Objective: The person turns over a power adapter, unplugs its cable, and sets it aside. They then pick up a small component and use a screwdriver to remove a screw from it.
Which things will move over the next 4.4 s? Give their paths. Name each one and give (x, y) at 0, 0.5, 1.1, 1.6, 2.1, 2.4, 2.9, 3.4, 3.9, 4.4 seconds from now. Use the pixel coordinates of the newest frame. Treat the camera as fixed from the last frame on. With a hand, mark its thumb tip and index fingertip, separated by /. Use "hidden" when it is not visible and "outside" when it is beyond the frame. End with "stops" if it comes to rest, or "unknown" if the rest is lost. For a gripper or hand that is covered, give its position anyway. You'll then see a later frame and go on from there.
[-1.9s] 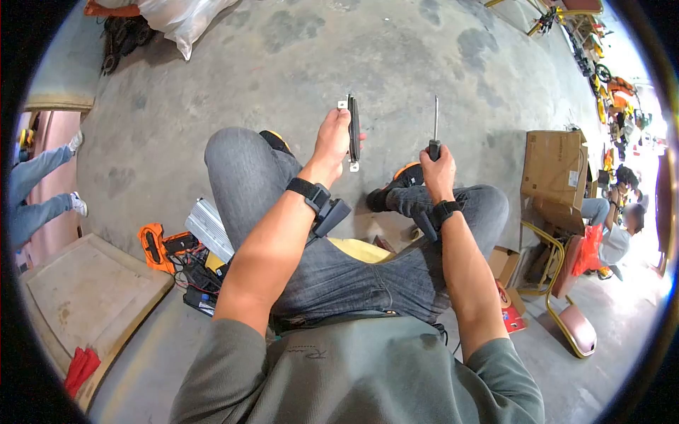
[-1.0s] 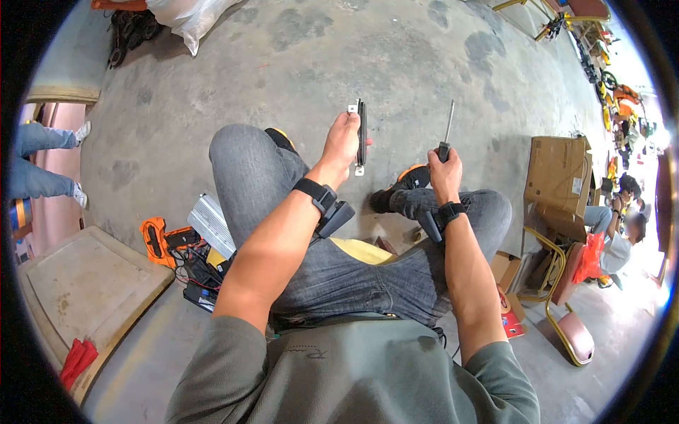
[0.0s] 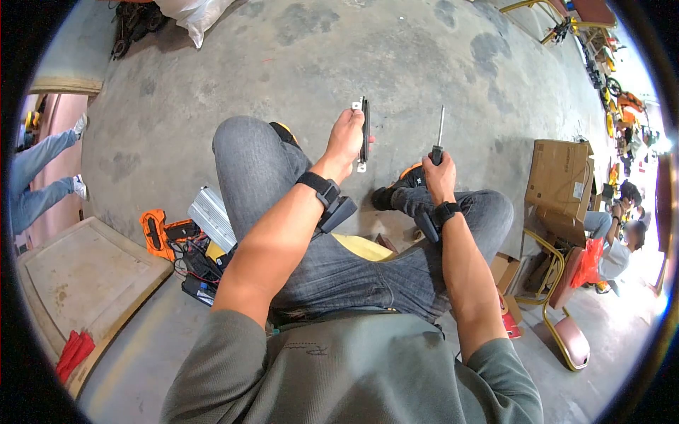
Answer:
black oval component with metal tabs: (365, 131) (364, 132) (365, 133) (364, 133) (368, 130) (374, 126) (366, 122) (351, 124) (354, 125) (347, 128)
screwdriver with black and red handle: (437, 149) (438, 149) (444, 147) (447, 148) (452, 150) (457, 161) (455, 170) (445, 158) (449, 169) (440, 161)
left hand: (359, 111)/(367, 117) (358, 112)/(366, 118) (358, 113)/(367, 118) (357, 112)/(366, 119) (362, 108)/(370, 118) (368, 102)/(376, 113) (356, 97)/(367, 110) (340, 100)/(351, 111) (344, 102)/(354, 115) (337, 105)/(347, 118)
right hand: (426, 157)/(434, 162) (427, 157)/(434, 161) (431, 154)/(437, 158) (434, 153)/(439, 159) (438, 157)/(442, 160) (442, 167)/(444, 172) (441, 174)/(442, 177) (430, 164)/(432, 167) (435, 176)/(436, 179) (425, 168)/(428, 173)

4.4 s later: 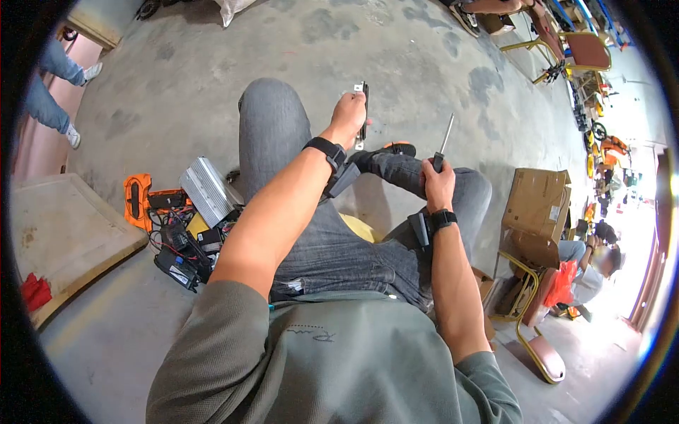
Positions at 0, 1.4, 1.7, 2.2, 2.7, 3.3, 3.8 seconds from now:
black oval component with metal tabs: (365, 112) (366, 111) (369, 114) (358, 116) (394, 138) (397, 165) (408, 166)
screwdriver with black and red handle: (439, 156) (439, 155) (442, 159) (431, 150) (442, 165) (442, 155) (453, 151)
left hand: (361, 90)/(366, 104) (361, 88)/(366, 101) (366, 91)/(370, 104) (354, 93)/(359, 106) (400, 119)/(403, 131) (401, 133)/(404, 150) (407, 149)/(411, 169)
right hand: (426, 160)/(427, 166) (425, 160)/(426, 163) (427, 163)/(428, 168) (416, 155)/(418, 158) (427, 167)/(428, 164) (427, 165)/(427, 156) (439, 158)/(439, 150)

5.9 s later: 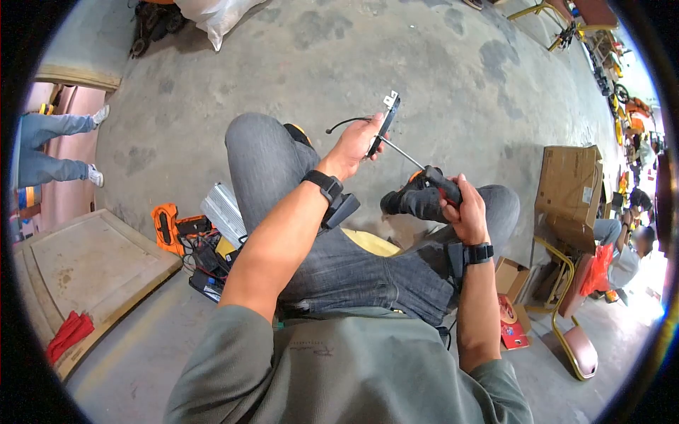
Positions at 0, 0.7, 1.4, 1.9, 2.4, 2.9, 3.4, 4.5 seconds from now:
right hand: (459, 178)/(445, 181) (464, 175)/(459, 165) (471, 175)/(472, 161) (465, 179)/(458, 174) (461, 179)/(455, 173) (471, 174)/(466, 163) (464, 177)/(457, 171) (473, 174)/(467, 164)

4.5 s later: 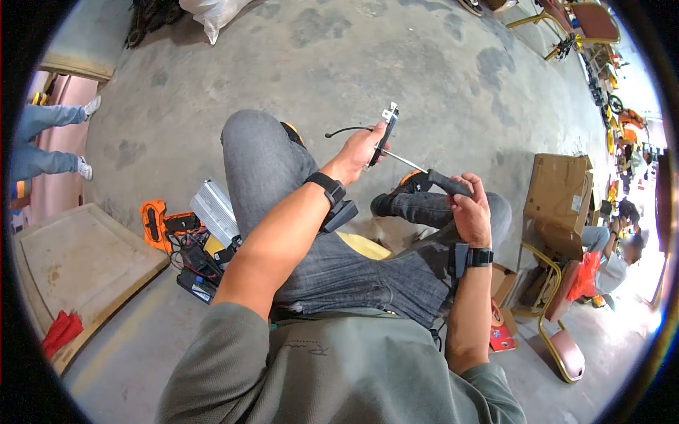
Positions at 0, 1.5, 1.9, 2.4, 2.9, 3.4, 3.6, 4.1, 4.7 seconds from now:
black oval component with metal tabs: (384, 136) (382, 134) (391, 139) (397, 137) (374, 119) (371, 119) (369, 117) (378, 118) (392, 126)
screwdriver with black and red handle: (430, 174) (458, 158) (429, 163) (400, 161) (421, 161) (429, 143) (436, 142) (447, 151) (425, 160)
left hand: (383, 122)/(389, 138) (379, 120)/(386, 137) (391, 126)/(396, 143) (396, 128)/(400, 144) (366, 107)/(379, 121) (360, 105)/(376, 119) (358, 103)/(373, 115) (364, 103)/(385, 112) (379, 105)/(401, 125)
right hand: (468, 182)/(463, 172) (473, 192)/(466, 177) (409, 169)/(415, 165) (400, 165)/(398, 150) (415, 170)/(417, 169) (421, 149)/(425, 147) (426, 149)/(428, 149) (430, 154)/(432, 157) (405, 157)/(401, 163)

